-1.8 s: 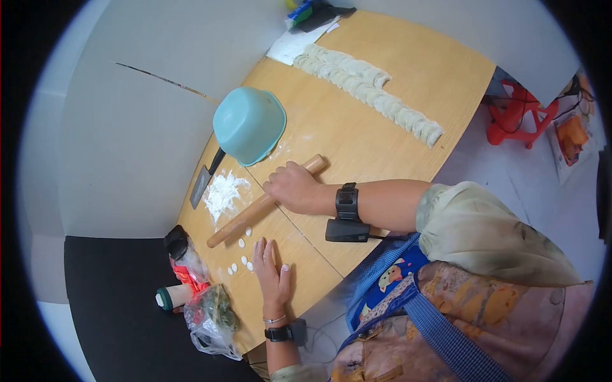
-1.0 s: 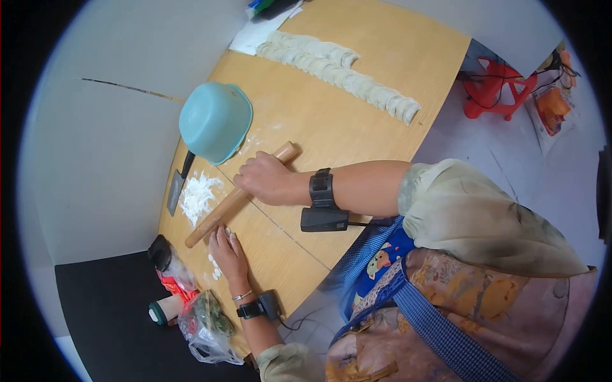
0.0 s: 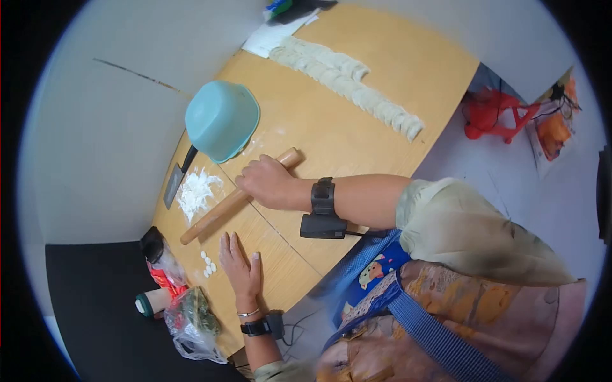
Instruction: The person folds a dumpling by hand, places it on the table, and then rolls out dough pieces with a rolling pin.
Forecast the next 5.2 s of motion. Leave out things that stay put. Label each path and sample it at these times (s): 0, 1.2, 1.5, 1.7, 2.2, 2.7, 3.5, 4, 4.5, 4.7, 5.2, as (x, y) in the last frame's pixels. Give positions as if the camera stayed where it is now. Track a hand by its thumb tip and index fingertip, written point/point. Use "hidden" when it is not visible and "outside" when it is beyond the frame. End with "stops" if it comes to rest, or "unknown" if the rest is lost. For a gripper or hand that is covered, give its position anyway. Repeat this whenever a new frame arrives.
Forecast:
wooden rolling pin: (240, 197) (216, 200) (223, 206) (229, 212) (259, 251) (261, 249) (260, 245) (257, 246) (259, 257) (261, 258) (255, 250)
small white dough piece: (206, 274) (199, 260) (221, 262) (234, 259) (242, 257) (242, 256) (247, 249) (248, 258) (253, 260) (256, 262) (246, 253)
left hand: (253, 254)/(232, 235) (195, 264)/(196, 261) (223, 265)/(218, 262) (237, 262)/(233, 262) (229, 266)/(223, 253) (238, 258)/(234, 251) (248, 250)/(246, 248) (247, 259)/(243, 258) (250, 263)/(247, 258) (250, 265)/(249, 262) (243, 256)/(242, 253)
right hand: (252, 188)/(248, 187) (244, 190)/(234, 183) (247, 195)/(237, 188) (249, 202)/(241, 197) (266, 239)/(260, 239) (270, 235)/(265, 233) (265, 253)/(250, 248) (261, 271)/(248, 258) (251, 266)/(247, 258) (246, 257)/(244, 251) (234, 247)/(233, 239)

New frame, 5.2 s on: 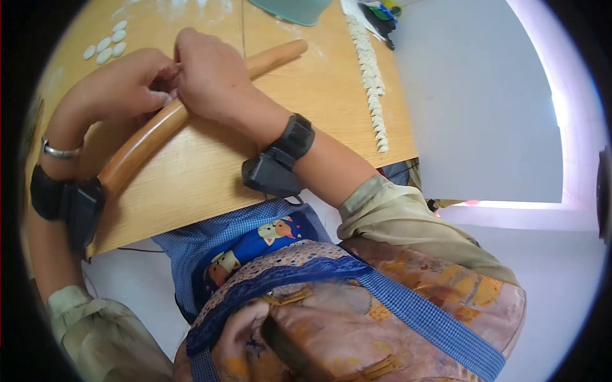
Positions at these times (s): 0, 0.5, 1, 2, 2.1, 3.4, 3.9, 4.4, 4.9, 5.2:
wooden rolling pin: (191, 103) (199, 140) (191, 125) (199, 134) (209, 147) (198, 130) (209, 139) (199, 129) (209, 138) (194, 120)
small white dough piece: (172, 95) (179, 128) (179, 114) (183, 126) (184, 131) (181, 123) (188, 129) (179, 126) (183, 128) (189, 105)
left hand: (167, 95)/(167, 90) (169, 119)/(166, 110) (176, 108)/(172, 106) (181, 113)/(179, 108) (178, 123)/(178, 112) (183, 110)/(178, 109) (179, 118)/(183, 109) (182, 116)/(176, 115) (182, 111)/(177, 109) (183, 107)/(178, 104)
right hand: (174, 70)/(185, 60) (205, 121)/(214, 112) (190, 93)/(197, 83) (201, 104)/(209, 93) (219, 134)/(225, 115) (200, 115)/(208, 92) (216, 146)/(216, 105) (202, 116)/(201, 75) (213, 131)/(209, 87) (188, 96)/(188, 61)

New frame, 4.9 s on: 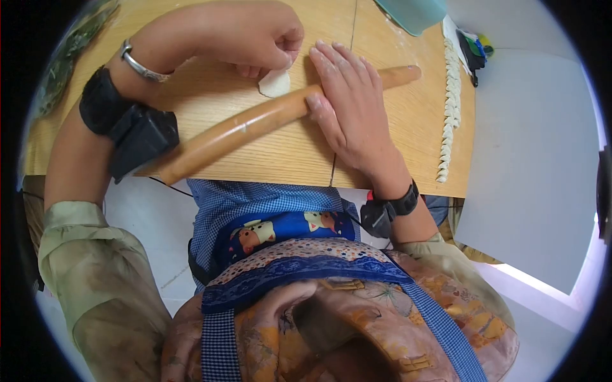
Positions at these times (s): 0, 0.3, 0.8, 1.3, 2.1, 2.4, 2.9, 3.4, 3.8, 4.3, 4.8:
wooden rolling pin: (299, 104) (288, 81) (309, 108) (288, 83) (287, 77) (300, 97) (292, 85) (300, 94) (300, 89) (300, 90) (294, 85)
small white dough piece: (274, 84) (288, 65) (276, 84) (272, 72) (275, 64) (278, 82) (277, 71) (276, 78) (285, 73) stops
left hand: (281, 67)/(276, 63) (282, 64)/(276, 59) (278, 72)/(275, 66) (269, 64)/(274, 55) (293, 50)/(277, 60) (281, 70)/(276, 62) (298, 47)/(273, 59) (283, 64)/(275, 57) (294, 55)/(278, 61) (294, 63)/(284, 57) (295, 52)/(277, 61)
right hand: (307, 99)/(317, 56) (292, 54)/(300, 22) (317, 119)/(322, 68) (294, 61)/(298, 30) (289, 48)/(305, 19) (308, 94)/(323, 46) (304, 70)/(315, 32) (315, 89)/(325, 47) (312, 80)/(321, 41) (315, 82)/(323, 40) (306, 71)/(318, 33)

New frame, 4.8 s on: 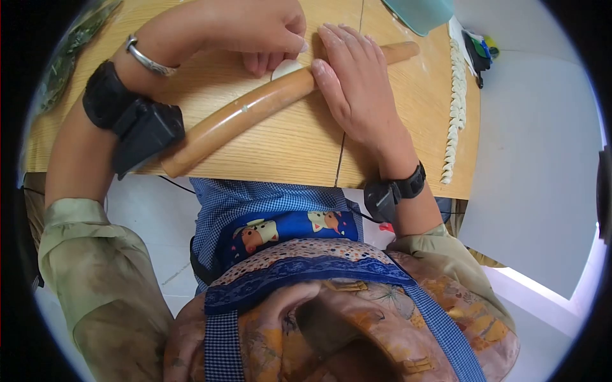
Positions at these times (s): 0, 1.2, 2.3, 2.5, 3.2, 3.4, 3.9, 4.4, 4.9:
wooden rolling pin: (300, 83) (294, 69) (296, 67) (307, 82) (297, 70) (294, 69) (318, 105) (295, 69) (314, 98)
small white dough piece: (287, 70) (277, 59) (274, 58) (276, 67) (289, 54) (287, 59) (281, 71) (279, 59) (286, 76)
left hand: (301, 49)/(283, 59) (289, 54)/(279, 54) (298, 44)/(283, 47) (285, 52)/(279, 48) (295, 49)/(274, 56) (283, 56)/(271, 54) (289, 60)/(283, 59) (288, 48)/(271, 57) (289, 64)/(286, 59)
right hand: (312, 69)/(325, 31) (296, 42)/(309, 11) (306, 44)/(307, 21) (323, 75)/(327, 38) (300, 39)/(306, 17) (304, 34)/(307, 10) (330, 101)/(344, 59) (306, 30)/(309, 8) (330, 92)/(343, 52)

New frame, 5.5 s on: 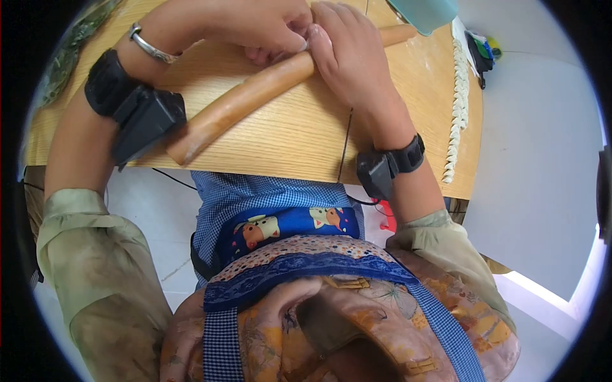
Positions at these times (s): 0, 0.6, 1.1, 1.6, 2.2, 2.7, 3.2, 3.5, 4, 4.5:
wooden rolling pin: (300, 66) (310, 78) (304, 67) (317, 78) (318, 67) (320, 74) (310, 70) (321, 91) (304, 63) (319, 84)
small white dough piece: (286, 55) (289, 64) (280, 60) (287, 62) (284, 58) (287, 60) (288, 57) (286, 66) (282, 54) (288, 68)
left hand: (295, 48)/(280, 53) (305, 43)/(286, 55) (294, 50)/(279, 50) (282, 57)/(278, 53) (279, 53)/(273, 49) (287, 53)/(275, 60) (283, 51)/(280, 46) (283, 51)/(279, 47) (289, 44)/(282, 41) (277, 54)/(277, 50)
right hand: (312, 29)/(317, 8) (323, 60)/(333, 28) (313, 35)/(317, 10) (333, 60)/(333, 29) (328, 42)/(321, 21) (329, 53)/(332, 21) (322, 46)/(328, 20) (321, 73)/(326, 40) (307, 21)/outside (335, 58)/(335, 40)

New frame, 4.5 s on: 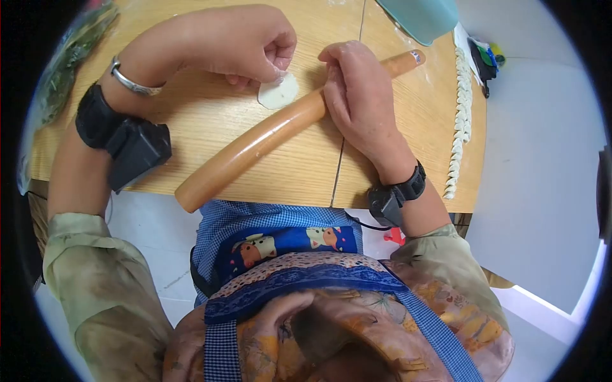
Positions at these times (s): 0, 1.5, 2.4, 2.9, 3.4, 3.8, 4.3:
wooden rolling pin: (310, 108) (308, 107) (308, 108) (309, 108) (307, 106) (285, 78) (306, 107)
left hand: (266, 76)/(266, 73) (280, 81)/(277, 73) (277, 73)/(281, 67) (274, 69)/(274, 63) (274, 69)/(270, 65) (274, 62)/(270, 59) (273, 63)/(276, 56)
right hand: (326, 78)/(325, 60) (316, 82)/(320, 76) (316, 83)/(320, 77) (317, 83)/(321, 78) (314, 77)/(319, 67) (291, 28)/(298, 23) (322, 81)/(329, 76)

